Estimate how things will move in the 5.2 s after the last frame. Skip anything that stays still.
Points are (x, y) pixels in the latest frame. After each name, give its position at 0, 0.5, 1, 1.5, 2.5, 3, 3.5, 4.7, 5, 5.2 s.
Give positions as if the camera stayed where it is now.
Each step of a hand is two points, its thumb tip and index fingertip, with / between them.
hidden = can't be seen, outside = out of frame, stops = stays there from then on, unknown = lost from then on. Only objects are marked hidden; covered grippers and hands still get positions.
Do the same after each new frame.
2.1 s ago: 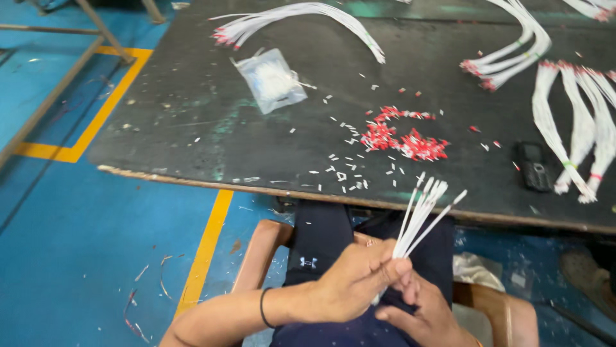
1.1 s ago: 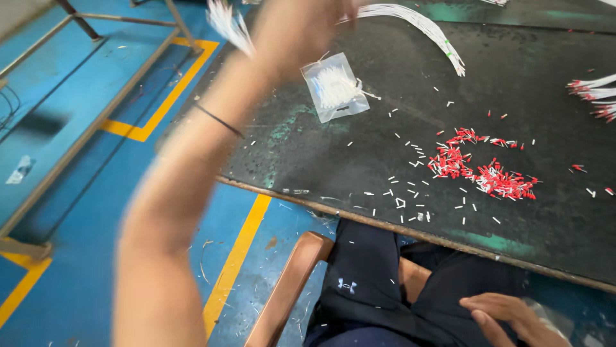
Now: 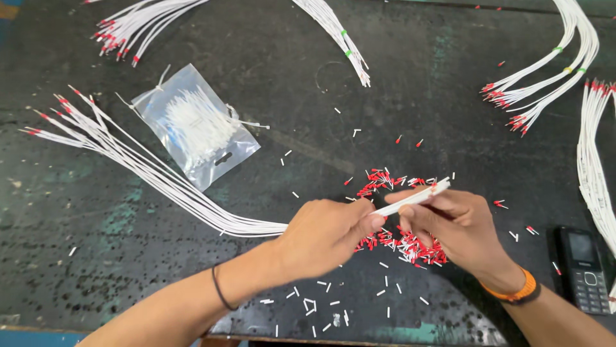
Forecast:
bundle of white wires with red tips: (241, 227) (234, 245) (231, 247) (231, 249) (230, 251) stops
left hand: (378, 222)/(362, 226) (392, 248)/(381, 251) (388, 246)/(391, 255) (387, 245)/(392, 255) (394, 254)/(398, 256) (390, 247)/(400, 252) (392, 255)/(394, 265) (386, 248)/(391, 257) (385, 244)/(391, 254) (389, 246)/(396, 255)
right hand: (413, 211)/(396, 202) (408, 241)/(399, 230) (418, 240)/(413, 233) (423, 241)/(415, 232) (424, 241)/(416, 232) (426, 243)/(417, 231) (431, 248)/(423, 236) (434, 240)/(425, 225) (430, 241)/(417, 227) (430, 240)/(416, 235)

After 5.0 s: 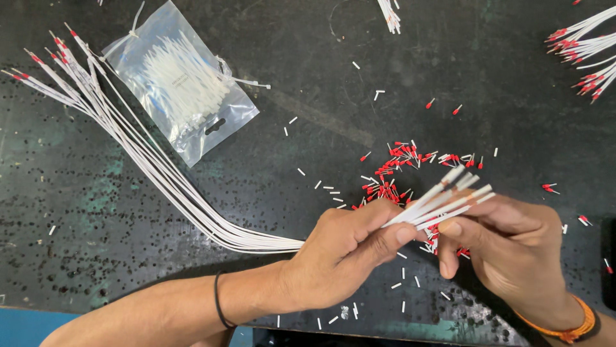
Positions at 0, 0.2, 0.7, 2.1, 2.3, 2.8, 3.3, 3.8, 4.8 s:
left hand: (404, 231)/(409, 240) (410, 235)/(416, 243) (415, 249)/(406, 252) (418, 254)/(416, 268) (421, 259)/(418, 272) (409, 233)/(419, 234) (413, 238)/(401, 269) (418, 244)/(413, 255) (418, 248)/(405, 254)
right hand: (455, 225)/(441, 209) (455, 224)/(439, 218) (453, 226)/(442, 218) (463, 235)/(457, 216) (466, 234)/(460, 223) (462, 227)/(451, 206) (463, 224)/(443, 215) (465, 222)/(453, 217) (459, 232)/(452, 224)

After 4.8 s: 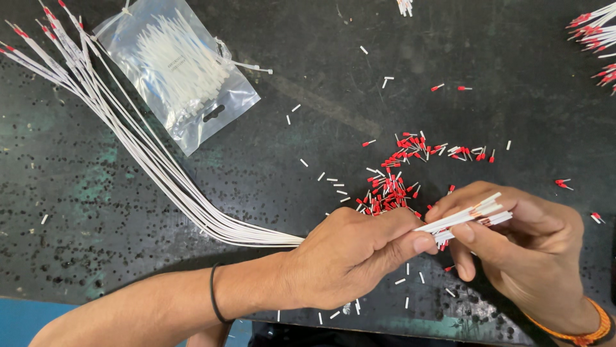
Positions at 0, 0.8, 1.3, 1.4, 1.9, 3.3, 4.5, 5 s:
left hand: (424, 244)/(410, 250) (424, 247)/(417, 249) (426, 255)/(409, 256) (427, 257)/(412, 257) (430, 267)/(409, 263) (425, 256)/(436, 219) (429, 248)/(398, 247) (421, 240)/(414, 234)
right hand: (465, 227)/(458, 219) (460, 230)/(455, 225) (471, 230)/(462, 226) (473, 230)/(463, 225) (478, 233)/(470, 228) (470, 234)/(447, 224) (481, 227)/(459, 215) (483, 220)/(460, 213)

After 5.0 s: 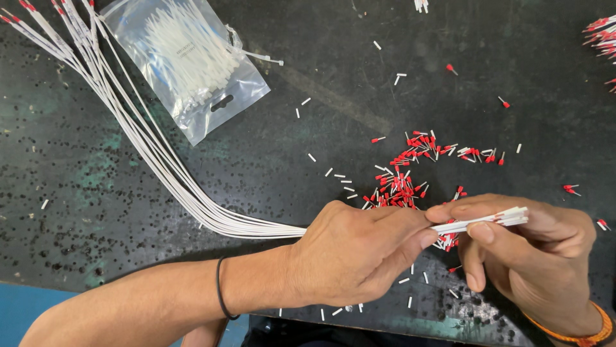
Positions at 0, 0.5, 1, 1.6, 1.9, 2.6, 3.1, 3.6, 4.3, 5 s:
bundle of white wires with red tips: (229, 223) (229, 223) (230, 224) (255, 203) (261, 207) (277, 206) (278, 216) (280, 221) stops
left hand: (427, 240)/(420, 234) (424, 236)/(414, 235) (432, 242)/(420, 231) (415, 222)/(421, 211) (424, 232)/(428, 217) (415, 226)/(430, 217) (424, 236)/(432, 237) (426, 235)/(434, 239) (427, 239)/(436, 243) (434, 242)/(440, 243)
right hand: (488, 223)/(465, 215) (489, 220)/(471, 212) (464, 230)/(452, 220) (495, 204)/(487, 199) (472, 216)/(469, 207) (472, 214)/(472, 204) (464, 223)/(465, 213) (466, 222)/(465, 216) (467, 225)/(462, 222) (467, 233)/(466, 221)

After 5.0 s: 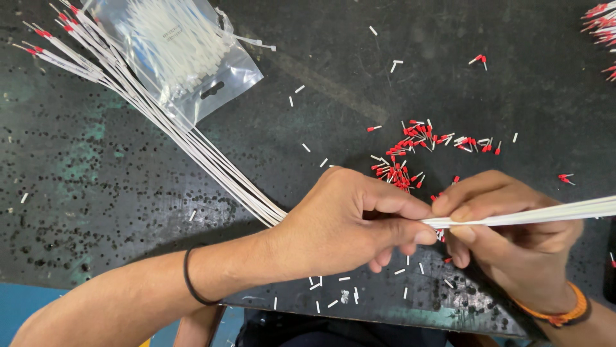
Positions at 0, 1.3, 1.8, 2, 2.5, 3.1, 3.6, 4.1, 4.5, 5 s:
bundle of white wires with red tips: (275, 218) (226, 215) (220, 222) (220, 220) (220, 218) (212, 215) (224, 219) (233, 221) (230, 221) (225, 221)
left hand: (430, 232)/(436, 233) (419, 230)/(390, 221) (431, 237)/(417, 229) (438, 241)/(418, 236) (428, 222)/(424, 220) (416, 200)/(425, 194) (439, 214)/(440, 204) (448, 217)/(436, 211) (442, 220)/(436, 212) (437, 216)/(436, 206)
right hand: (462, 223)/(462, 211) (457, 208)/(436, 190) (477, 215)/(467, 206) (481, 218)/(471, 208) (521, 207)/(506, 203) (487, 230)/(486, 172) (503, 254)/(514, 182) (464, 212)/(455, 192) (468, 193)/(453, 169) (485, 190)/(467, 167)

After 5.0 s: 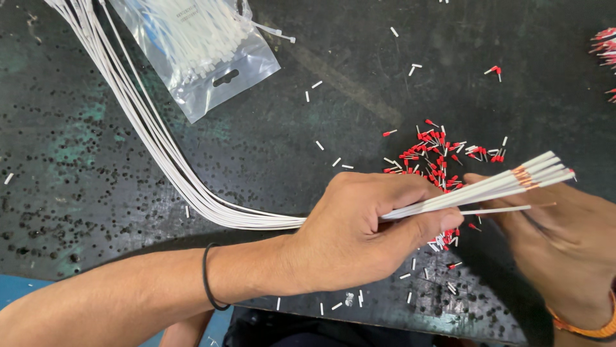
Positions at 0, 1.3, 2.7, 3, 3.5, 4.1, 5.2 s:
small red wire ferrule: hidden hidden (536, 260) (536, 260) (534, 262) (497, 249) (501, 248)
left hand: (450, 222)/(446, 213) (445, 234)/(435, 237) (437, 255)/(427, 258) (438, 254)/(427, 257) (438, 251)/(425, 257) (438, 239)/(430, 241) (445, 244)/(428, 250)
right hand: (488, 199)/(472, 176) (523, 217)/(508, 204) (563, 252)/(543, 250) (567, 254)/(545, 250) (563, 257)/(544, 254) (512, 247)/(509, 237) (466, 251)/(470, 228)

